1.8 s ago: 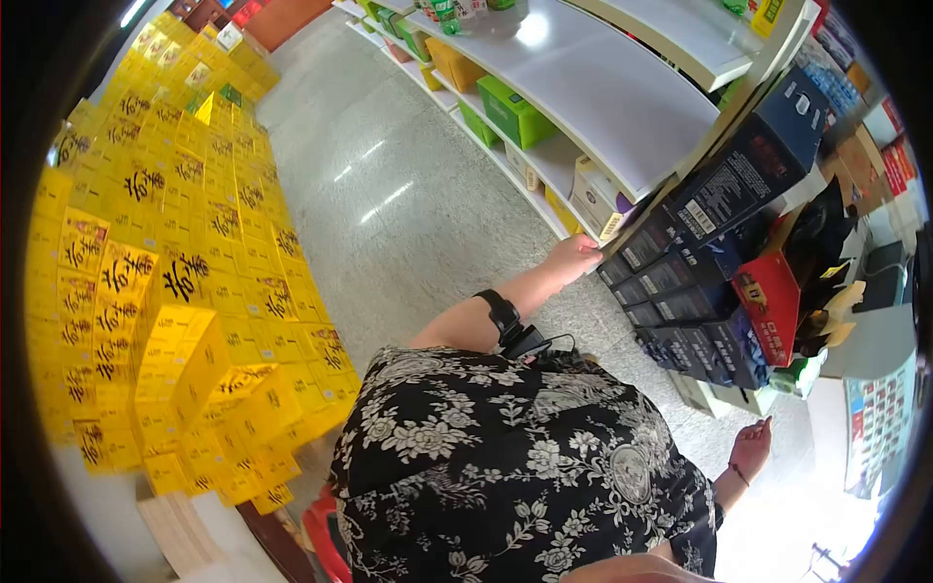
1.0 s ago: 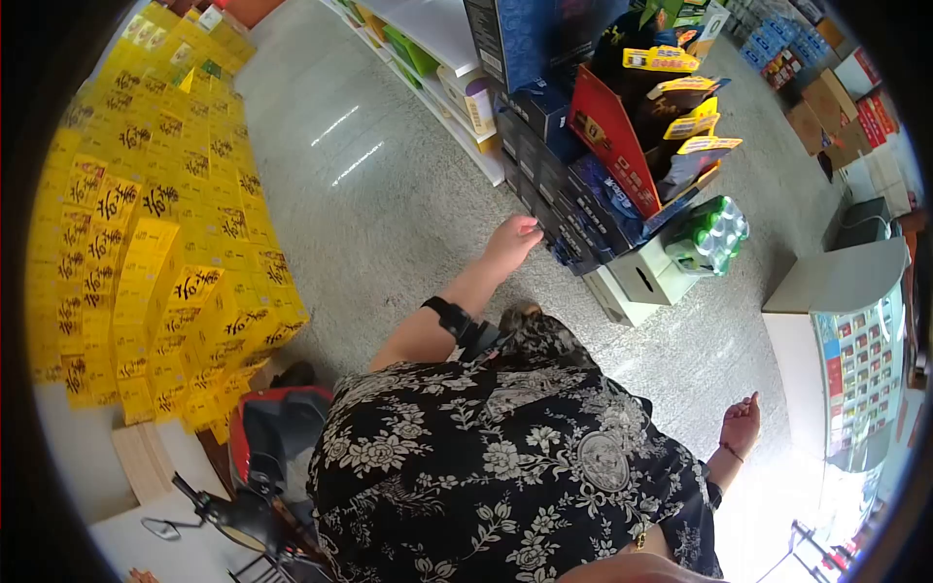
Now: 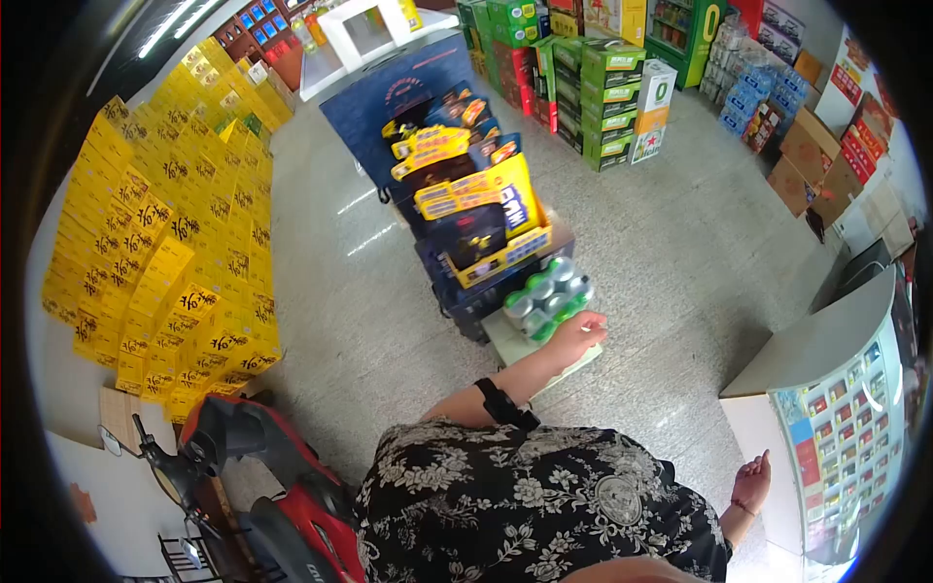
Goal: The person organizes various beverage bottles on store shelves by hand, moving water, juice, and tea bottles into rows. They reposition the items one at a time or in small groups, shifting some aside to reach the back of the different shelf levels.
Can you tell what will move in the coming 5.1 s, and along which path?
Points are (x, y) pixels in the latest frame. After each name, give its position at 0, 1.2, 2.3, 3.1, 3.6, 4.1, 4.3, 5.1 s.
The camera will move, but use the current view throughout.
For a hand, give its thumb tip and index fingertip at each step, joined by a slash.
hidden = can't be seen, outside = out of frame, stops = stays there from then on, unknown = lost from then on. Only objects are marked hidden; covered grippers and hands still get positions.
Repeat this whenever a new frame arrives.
left hand: (603, 333)/(603, 321) (637, 173)/(627, 172) (507, 34)/(497, 36) (420, 8)/(401, 6) (410, 19)/(393, 24) (406, 16)/(388, 21) (406, 15)/(390, 27) (425, 11)/(407, 10)
right hand: (768, 455)/(766, 449) (737, 150)/(731, 150) (557, 33)/(554, 35) outside/(412, 2) (411, 14)/(397, 19) (435, 5)/(419, 8) (435, 7)/(417, 8) (402, 5)/(393, 4)

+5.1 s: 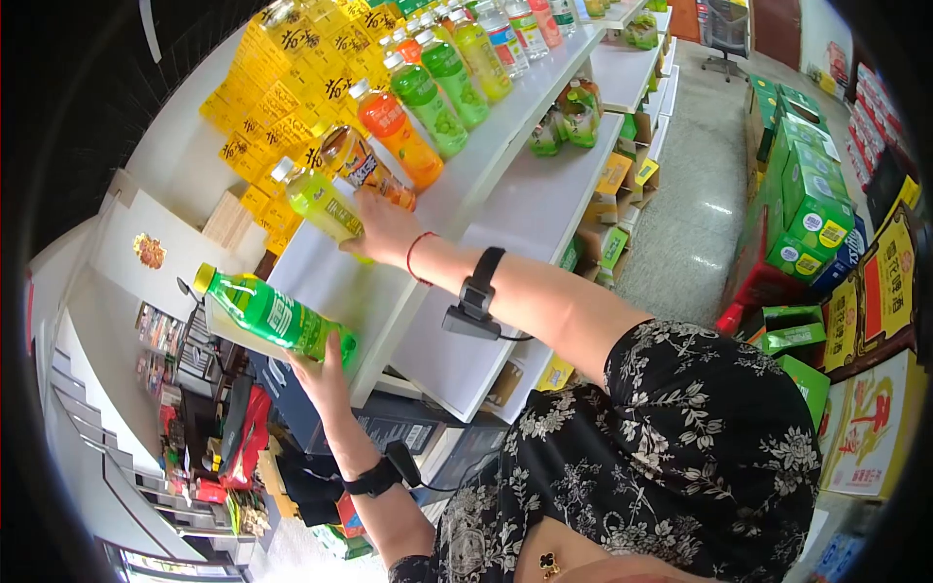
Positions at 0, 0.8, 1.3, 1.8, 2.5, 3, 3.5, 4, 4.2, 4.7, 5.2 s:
green Sprite bottle with yellow cap: (277, 316) (268, 318) (259, 315) (227, 294) stops
yellow-green pomelo drink bottle: (325, 207) (327, 273) (312, 296) (291, 320) (282, 327) (286, 338) (281, 332) (283, 340) (284, 340) (284, 335) (288, 328)
iced black tea bottle with yellow cap: (364, 168) (364, 168) (364, 168) (364, 168) (364, 168) (364, 168) (358, 184) (302, 294) stops
orange juice bottle with white cap: (398, 136) (398, 136) (398, 136) (398, 136) (398, 136) (398, 136) (398, 136) (398, 136) (398, 136) (398, 133) (313, 225)
left hand: (332, 334)/(296, 326) (335, 332)/(279, 331) (328, 329)/(281, 327) (287, 341)/(282, 323) (280, 351)/(300, 325) (285, 368)/(288, 343) (337, 348)/(298, 351) (338, 353)/(296, 362) (337, 354)/(299, 362) (346, 351)/(300, 359) (351, 346)/(302, 358)
right hand: (346, 248)/(364, 206) (360, 320)/(352, 287) (347, 341)/(343, 304) (333, 362)/(323, 321) (324, 368)/(325, 326) (347, 260)/(356, 220) (376, 228)/(385, 200) (350, 337)/(344, 300) (354, 322)/(348, 286) (403, 165)/(417, 145) (344, 259)/(347, 243)

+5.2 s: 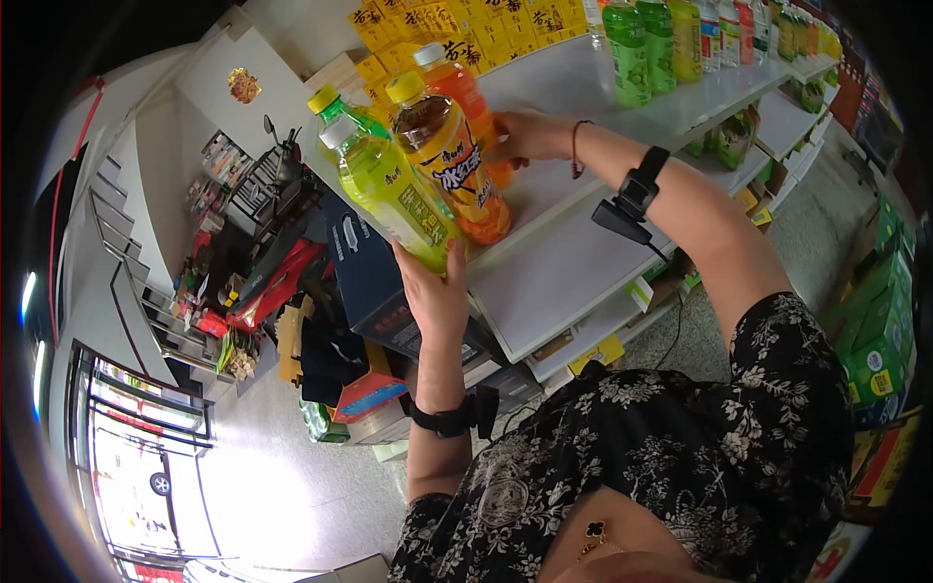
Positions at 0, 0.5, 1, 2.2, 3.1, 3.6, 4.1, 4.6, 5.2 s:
orange juice bottle with white cap: (466, 109) (401, 107) hidden (448, 134) stops
green grape drink bottle: (628, 54) (628, 54) (627, 47) (423, 107) (477, 84) stops
green grape drink bottle: (657, 45) (657, 45) (657, 45) (657, 45) (672, 34) (661, 37) (624, 52) (510, 119) (501, 121)
left hand: (457, 245)/(395, 235) (456, 246)/(396, 234) (443, 253)/(391, 240) (443, 280)/(419, 259) (634, 111)/(592, 82) (676, 60)/(631, 50) (633, 75)/(593, 67) (541, 135)/(493, 146) (586, 158)/(582, 143)
right hand: (486, 156)/(491, 142) (480, 181)/(446, 167) (617, 63)/(639, 42) (445, 160)/(441, 147) (650, 60)/(643, 46) (676, 63)/(680, 48) (674, 66)/(674, 59) (679, 64)/(678, 59) (681, 65)/(681, 62)

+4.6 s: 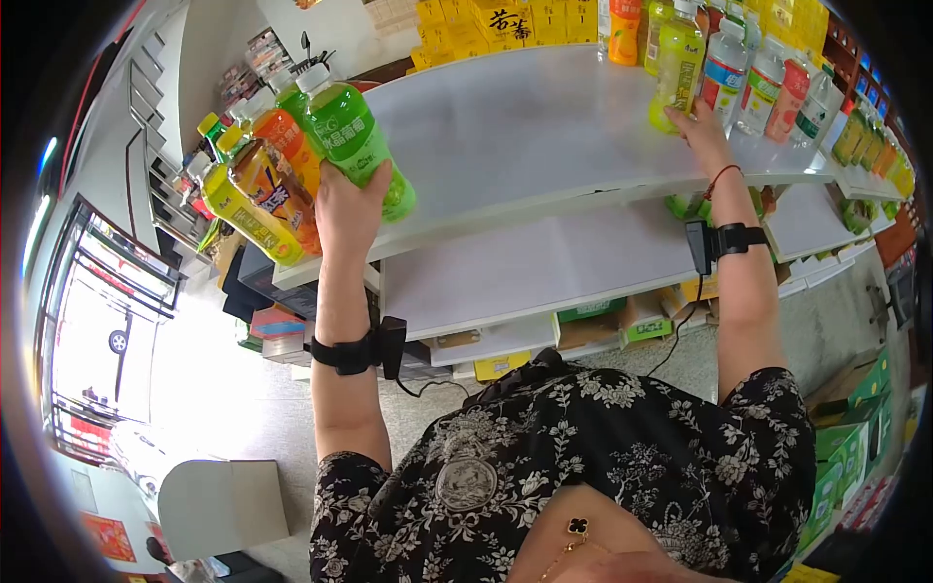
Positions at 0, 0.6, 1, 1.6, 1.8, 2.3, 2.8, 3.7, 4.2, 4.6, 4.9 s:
yellow-green pomelo drink bottle: (676, 67) (682, 75) (681, 73) (499, 85) (420, 102) (367, 83) (372, 102) stops
clear electrolyte bottle with blue label: (723, 71) (723, 71) (723, 71) (723, 71) (723, 71) (723, 71) (723, 71) (748, 83) (715, 77) (527, 88) (464, 110)
clear electrolyte bottle with green label: (760, 87) (760, 87) (760, 87) (760, 87) (760, 87) (760, 87) (760, 87) (781, 94) (783, 94) (780, 91) (728, 76)
left hand: (389, 165)/(347, 166) (431, 198)/(437, 180) (409, 213)/(408, 212) (390, 222)/(391, 218) (412, 216)/(413, 212) (448, 215)/(449, 209) (446, 216)/(450, 202) (760, 114)/(726, 77) (732, 100)/(697, 71) (561, 105)/(510, 87) (510, 125)/(441, 107)
right hand: (666, 107)/(676, 101) (671, 109)/(682, 107) (670, 108)/(679, 106) (508, 130)/(527, 113) (436, 150)/(456, 130) (397, 170)/(399, 141) (437, 168)/(428, 133) (770, 123)/(777, 117) (771, 121)/(778, 118) (763, 114)/(770, 116) (718, 106)/(718, 102)

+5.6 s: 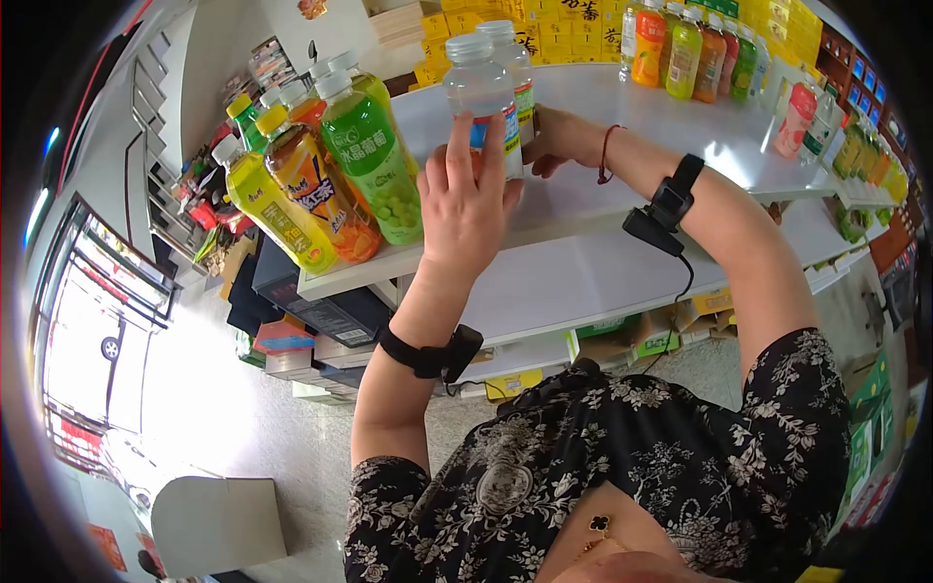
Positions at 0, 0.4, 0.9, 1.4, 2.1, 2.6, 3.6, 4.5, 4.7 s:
clear electrolyte bottle with blue label: (483, 120) (440, 126) (436, 124) (439, 133) stops
clear electrolyte bottle with green label: (512, 87) (471, 97) (458, 106) (466, 91) stops
pink peach drink bottle: (796, 118) (796, 118) (796, 118) (796, 118) (799, 116) (578, 54) (394, 45) (420, 71) (420, 71)
clear water bottle with green cap: (821, 127) (821, 127) (821, 127) (821, 127) (821, 127) (821, 127) (821, 127) (804, 107) (805, 106)
left hand: (508, 186)/(496, 123) (479, 188)/(471, 128) (500, 181)/(487, 130) (618, 169)/(623, 124) (615, 173)/(613, 146) (593, 211)/(596, 180) (568, 229)/(571, 190) (503, 206)/(506, 197) (499, 210)/(501, 198)
right hand: (516, 159)/(511, 144) (489, 167)/(486, 152) (470, 171)/(456, 153) (692, 135)/(675, 108) (785, 127)/(791, 123) (577, 91)/(581, 88) (451, 104)/(434, 96) (791, 125)/(803, 120) (789, 120)/(796, 123)

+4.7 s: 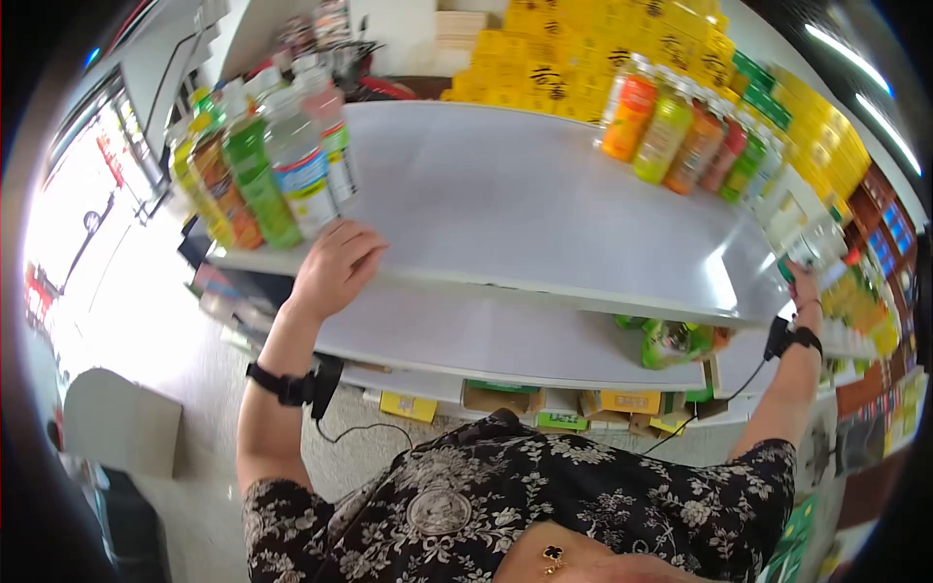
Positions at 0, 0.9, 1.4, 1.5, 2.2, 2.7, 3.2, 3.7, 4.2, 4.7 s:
clear water bottle with green cap: (812, 248) (379, 95) (369, 87) (377, 93) (430, 117) (430, 117) hidden hidden hidden hidden
jasmine tea bottle with green-gold label: (856, 298) (856, 298) (856, 298) (856, 298) (856, 298) (856, 298) (856, 298) (856, 298) (857, 290) (846, 271)
left hand: (375, 255)/(381, 244) (389, 268)/(397, 249) (397, 276)/(406, 259) (396, 275)/(406, 258) (544, 285)/(546, 258) (796, 354)/(807, 335) (812, 327)/(821, 310) (828, 336)/(837, 316) (854, 313)/(848, 287) (844, 286)/(839, 268)
right hand: (787, 259)/(795, 263) (380, 150)/(393, 143) (387, 158)/(388, 143) (389, 159)/(389, 139) (783, 458)/(782, 449) (807, 477)/(806, 468) (858, 361)/(860, 354) (858, 316)/(864, 306) (851, 312)/(847, 298) (853, 314)/(848, 300)

